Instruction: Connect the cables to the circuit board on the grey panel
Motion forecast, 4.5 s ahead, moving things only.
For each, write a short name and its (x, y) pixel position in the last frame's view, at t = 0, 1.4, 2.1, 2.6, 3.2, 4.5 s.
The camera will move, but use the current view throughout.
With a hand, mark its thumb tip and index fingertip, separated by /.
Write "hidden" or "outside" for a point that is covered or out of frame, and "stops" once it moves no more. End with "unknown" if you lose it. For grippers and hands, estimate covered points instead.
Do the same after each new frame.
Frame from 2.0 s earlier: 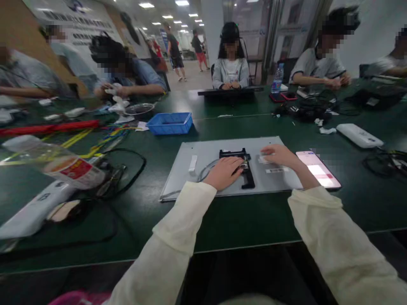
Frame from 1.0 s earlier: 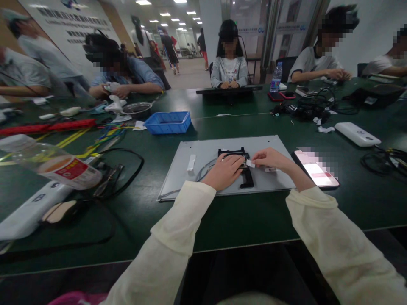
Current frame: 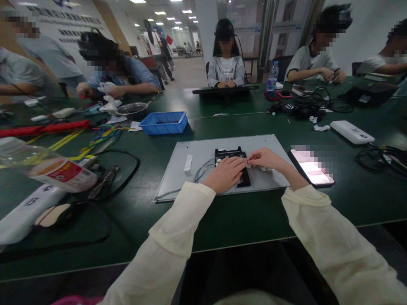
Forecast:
long white tape strip: (188, 164) (188, 164) (188, 164) (188, 164) (191, 158) (199, 171)
left hand: (243, 174)/(249, 164) (241, 172)/(248, 159) (241, 171)/(247, 163) (236, 166)/(241, 157) (192, 160)/(194, 150) (200, 160)/(199, 161)
right hand: (249, 163)/(248, 164) (250, 160)/(247, 160) (249, 163)/(247, 163) (250, 158)/(248, 160) (250, 159)/(248, 162) (247, 154)/(242, 155)

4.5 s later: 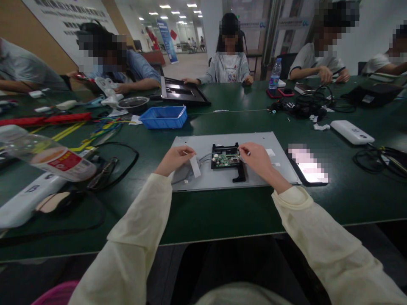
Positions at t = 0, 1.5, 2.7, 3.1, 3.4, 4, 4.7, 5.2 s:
left hand: (197, 155)/(196, 156) (197, 169)/(199, 160) (195, 164)/(199, 160) stops
right hand: (243, 151)/(238, 152) (197, 175)/(199, 176) (198, 178)/(198, 177) stops

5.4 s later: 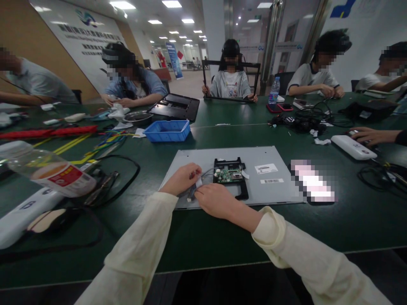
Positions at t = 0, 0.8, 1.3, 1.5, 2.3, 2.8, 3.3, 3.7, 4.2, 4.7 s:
long white tape strip: (199, 181) (197, 180) (188, 172) (188, 173) (188, 169) stops
short white tape strip: (245, 175) (245, 175) (245, 175) (245, 175) (243, 176) (246, 177) (249, 176) (258, 169) hidden hidden
left hand: (198, 176)/(201, 176) (197, 170)/(198, 172) (186, 165)/(190, 164) (186, 167)/(191, 162) (208, 176)/(212, 169) (208, 177)/(212, 171) (215, 184)/(219, 168) (217, 187)/(223, 173) stops
right hand: (200, 198)/(199, 199) (199, 200)/(200, 201) (220, 175)/(216, 173) (243, 162)/(239, 162) (247, 179)/(241, 172) (251, 176)/(246, 173) (252, 175)/(249, 172) (262, 166)/(261, 163) (225, 162)/(223, 158) (230, 155)/(227, 156)

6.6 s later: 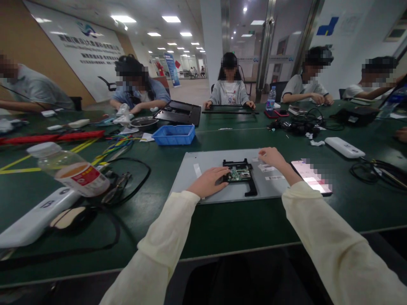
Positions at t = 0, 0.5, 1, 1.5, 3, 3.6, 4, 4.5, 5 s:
left hand: (228, 184)/(232, 171) (214, 169)/(212, 153) (201, 171)/(208, 159) (203, 169)/(209, 159) (214, 164)/(215, 156) (235, 173)/(236, 167) stops
right hand: (261, 157)/(259, 155) (261, 159)/(257, 158) (260, 162)/(256, 161) (262, 161)/(258, 158) (263, 162)/(259, 159) (258, 157)/(257, 161) (234, 156)/(233, 157) (231, 160)/(229, 161) (231, 162)/(229, 163)

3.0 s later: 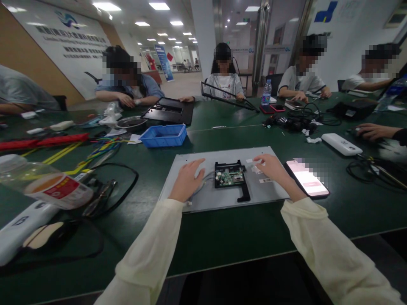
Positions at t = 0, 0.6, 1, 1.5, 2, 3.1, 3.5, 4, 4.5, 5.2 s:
short white tape strip: (256, 169) (256, 169) (256, 169) (256, 169) (256, 169) (256, 169) (257, 170) (256, 170) (251, 172) (248, 176)
left hand: (204, 169)/(206, 160) (228, 178)/(228, 171) (228, 179)/(229, 172) (228, 178)/(229, 172) (228, 178)/(227, 171) (230, 178)/(231, 170) (237, 185)/(240, 174) (237, 186)/(239, 175) (237, 186)/(240, 175) (239, 189)/(249, 179)
right hand: (257, 164)/(254, 160) (252, 159)/(252, 163) (226, 158)/(226, 160) (224, 162)/(222, 163) (224, 165)/(222, 166) (246, 158)/(243, 156) (259, 171)/(258, 168) (260, 170)/(258, 169) (255, 171)/(253, 170) (249, 177)/(248, 177)

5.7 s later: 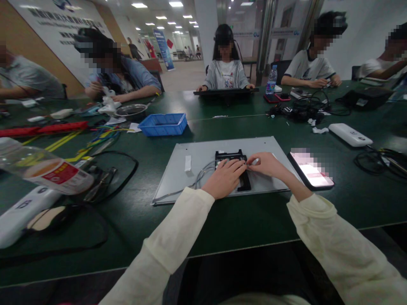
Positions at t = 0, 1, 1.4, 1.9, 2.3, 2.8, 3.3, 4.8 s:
long white tape strip: (188, 164) (188, 164) (188, 164) (188, 164) (188, 164) (187, 161) (195, 167) (199, 172)
left hand: (240, 178)/(248, 168) (238, 175)/(244, 164) (239, 177)/(247, 168) (238, 177)/(247, 165) (197, 167)/(200, 156) (188, 162)/(190, 155) (193, 158)/(192, 158) (198, 167)/(198, 162)
right hand: (248, 167)/(247, 166) (252, 168)/(250, 167) (250, 168)/(249, 168) (251, 162)/(248, 162) (250, 157)/(245, 153) (248, 159)/(242, 156) (248, 159)/(241, 158) (199, 203)/(201, 194)

